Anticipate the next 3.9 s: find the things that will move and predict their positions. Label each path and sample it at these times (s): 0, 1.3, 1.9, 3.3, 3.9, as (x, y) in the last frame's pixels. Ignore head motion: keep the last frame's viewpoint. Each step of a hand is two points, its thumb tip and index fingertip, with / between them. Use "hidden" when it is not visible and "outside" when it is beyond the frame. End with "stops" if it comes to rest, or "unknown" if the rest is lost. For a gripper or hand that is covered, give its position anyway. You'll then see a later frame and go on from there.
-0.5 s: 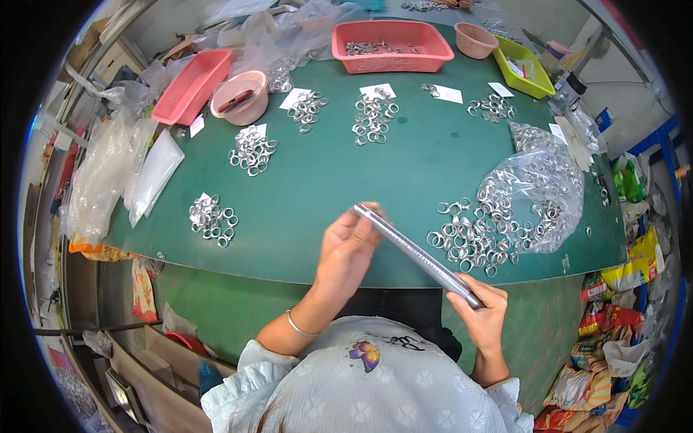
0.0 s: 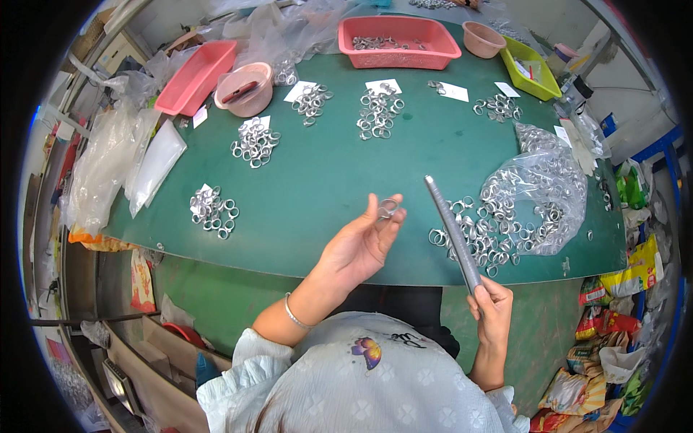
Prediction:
metal ring sizing stick: (454, 235) (437, 233) (494, 230) (447, 259) (432, 259)
silver ring: (388, 208) (309, 120) hidden hidden hidden
silver ring: hidden hidden (445, 206) (406, 208) (444, 265)
left hand: (366, 196)/(394, 199) (313, 144)/(319, 120) (439, 217)/(446, 201) (410, 216)/(416, 202) (432, 274)/(443, 259)
right hand: (475, 287)/(470, 272) (457, 277)/(453, 267) (497, 280)/(494, 270) (468, 296)/(479, 280) (457, 302)/(473, 283)

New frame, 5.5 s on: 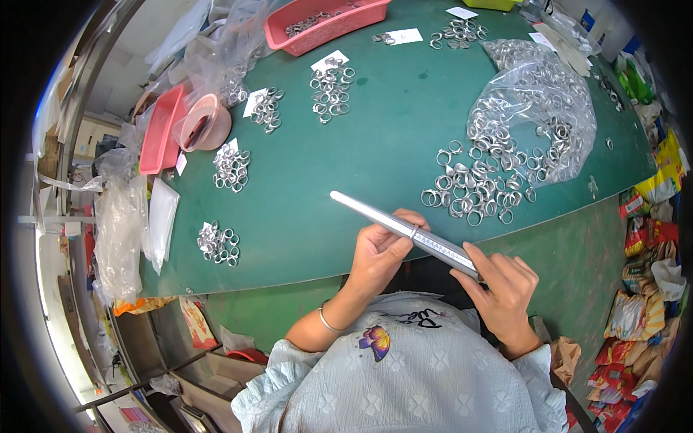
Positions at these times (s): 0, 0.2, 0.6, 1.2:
metal ring sizing stick: (408, 231) (409, 236) (415, 223) (448, 191)
silver ring: (415, 232) (417, 239) (417, 230) (315, 200)
left hand: (410, 244)/(421, 225) (415, 252)/(424, 229) (418, 241)/(426, 219) (306, 207)/(326, 183)
right hand: (461, 273)/(471, 244) (461, 275)/(468, 248) (457, 264)/(466, 238) (483, 244)/(480, 225)

